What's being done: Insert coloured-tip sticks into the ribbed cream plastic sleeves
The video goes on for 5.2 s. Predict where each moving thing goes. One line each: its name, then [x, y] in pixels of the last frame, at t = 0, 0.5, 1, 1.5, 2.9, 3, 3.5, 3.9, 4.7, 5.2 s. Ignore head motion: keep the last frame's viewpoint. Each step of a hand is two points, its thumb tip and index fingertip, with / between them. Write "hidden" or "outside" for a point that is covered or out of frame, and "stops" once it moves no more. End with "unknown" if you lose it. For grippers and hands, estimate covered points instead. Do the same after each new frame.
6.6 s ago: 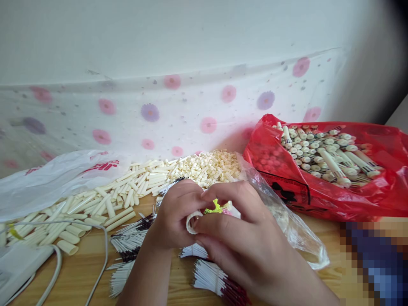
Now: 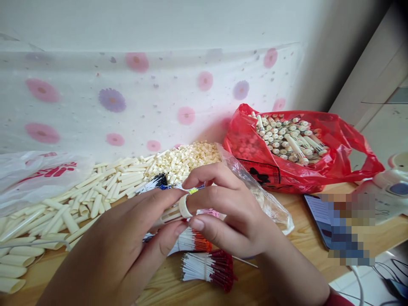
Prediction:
ribbed cream plastic sleeve: [178, 210] [178, 204] [183, 195] [145, 202] [183, 228] [184, 229] [192, 233] [175, 221] [164, 284] [171, 277]
orange-tipped white stick: hidden hidden hidden hidden hidden hidden [207, 230] [180, 231] [186, 195] [205, 195]
left hand: [176, 222]/[177, 202] [177, 211]/[186, 198] [180, 201]/[192, 182] [151, 206]/[156, 188] [189, 240]/[182, 236] [188, 240]/[182, 236] [190, 236]/[195, 224] [186, 222]/[185, 225] [151, 290]/[160, 287] [165, 279]/[169, 282]
right hand: [193, 222]/[185, 217] [188, 220]/[183, 207] [192, 209]/[191, 203] [215, 199]/[205, 197] [215, 245]/[203, 249] [216, 244]/[208, 251] [218, 216]/[212, 223] [187, 215]/[176, 219] [189, 193]/[182, 188] [208, 191]/[204, 185]

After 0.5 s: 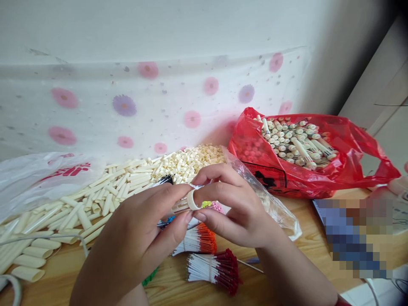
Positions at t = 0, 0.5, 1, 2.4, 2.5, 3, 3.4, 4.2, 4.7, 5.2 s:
ribbed cream plastic sleeve: [187, 202] [191, 195] [159, 200] [189, 229] [189, 229] [197, 233] [182, 221] [171, 282] [177, 276] [193, 179]
orange-tipped white stick: hidden hidden hidden hidden hidden [212, 231] [187, 230] [193, 195] [212, 196] [290, 163]
left hand: [186, 209]/[194, 197] [188, 201]/[199, 183] [163, 203]/[168, 187] [194, 240]/[188, 237] [194, 240]/[188, 236] [195, 236]/[201, 225] [192, 222]/[191, 225] [158, 287]/[167, 284] [172, 277]/[175, 280] [211, 190]/[208, 193]
right hand: [196, 217]/[192, 206] [200, 207]/[199, 202] [221, 199]/[212, 197] [220, 247]/[209, 250] [221, 246]/[213, 252] [223, 218]/[217, 224] [193, 215]/[183, 218] [196, 194]/[190, 188] [214, 192]/[211, 186] [302, 157]/[347, 142]

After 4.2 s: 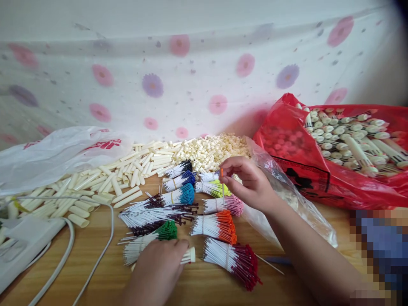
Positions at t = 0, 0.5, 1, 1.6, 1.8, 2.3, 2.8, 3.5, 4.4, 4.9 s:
ribbed cream plastic sleeve: [187, 256] [194, 252] [229, 163] [221, 172] [223, 173] [225, 177] [228, 182] [222, 171] [227, 184] [229, 204]
orange-tipped white stick: [222, 181] [253, 184] outside [372, 172] [382, 177] [364, 183] [336, 180] [258, 181] [265, 180] [302, 199]
left hand: [177, 257]/[183, 257] [189, 252]/[191, 256] [249, 178]/[244, 180] [246, 183]/[246, 182] [247, 184]/[252, 184] [251, 190]/[254, 190] [256, 198]/[254, 192] [255, 189]/[248, 170] [237, 182]/[247, 161] [241, 185]/[245, 182]
right hand: [224, 180]/[220, 173] [253, 181]/[255, 173] unknown

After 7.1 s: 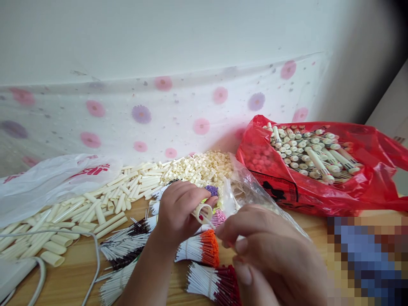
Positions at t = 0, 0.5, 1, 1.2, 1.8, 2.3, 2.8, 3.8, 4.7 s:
ribbed cream plastic sleeve: [203, 212] [202, 214] [203, 226] [203, 227] [203, 215] [205, 213] [202, 208] [196, 209] [200, 207]
orange-tipped white stick: hidden [212, 224] [207, 232] hidden hidden hidden hidden hidden hidden
left hand: [211, 199]/[209, 199] [214, 204]/[211, 201] [219, 221]/[211, 217] [219, 220]/[212, 217] [210, 204]/[207, 207] [207, 201]/[205, 205] [207, 197]/[199, 203] [201, 199]/[198, 204] [204, 199]/[197, 204]

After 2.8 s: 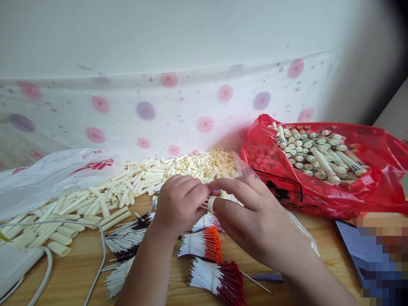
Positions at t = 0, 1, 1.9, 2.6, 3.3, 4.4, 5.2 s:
ribbed cream plastic sleeve: [210, 204] [204, 204] [208, 202] [203, 199] [208, 197] [208, 202] [209, 212]
left hand: [214, 193]/[206, 199] [208, 195]/[204, 200] [211, 195]/[203, 200] [202, 197]/[209, 187] [205, 196]/[213, 187] [201, 202]/[212, 194] [204, 212]/[212, 210]
right hand: [219, 209]/[216, 211] [214, 211]/[211, 213] [216, 206]/[213, 208] [213, 205]/[215, 198] [222, 202]/[214, 199] [225, 211]/[216, 208] [220, 219]/[213, 215]

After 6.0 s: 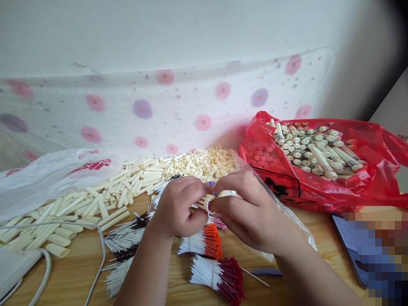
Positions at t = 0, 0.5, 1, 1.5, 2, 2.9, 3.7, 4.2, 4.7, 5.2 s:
ribbed cream plastic sleeve: [207, 203] [172, 177] [208, 198] [210, 197] [198, 194] [184, 196] [190, 228] [192, 225] [194, 222] [192, 221]
yellow-tipped white stick: hidden hidden hidden [233, 192] [209, 197] [199, 194] [201, 241] [210, 227] [201, 224] [201, 227]
left hand: [199, 204]/[212, 199] [179, 178]/[180, 179] [210, 201]/[207, 202] [215, 202]/[211, 202] [204, 200]/[202, 199] [197, 197]/[196, 200] [208, 218]/[206, 213] unknown
right hand: [219, 209]/[212, 208] [213, 214]/[216, 210] [224, 217]/[222, 213] [250, 200]/[249, 204] [210, 192]/[209, 194] [201, 197]/[197, 194] unknown

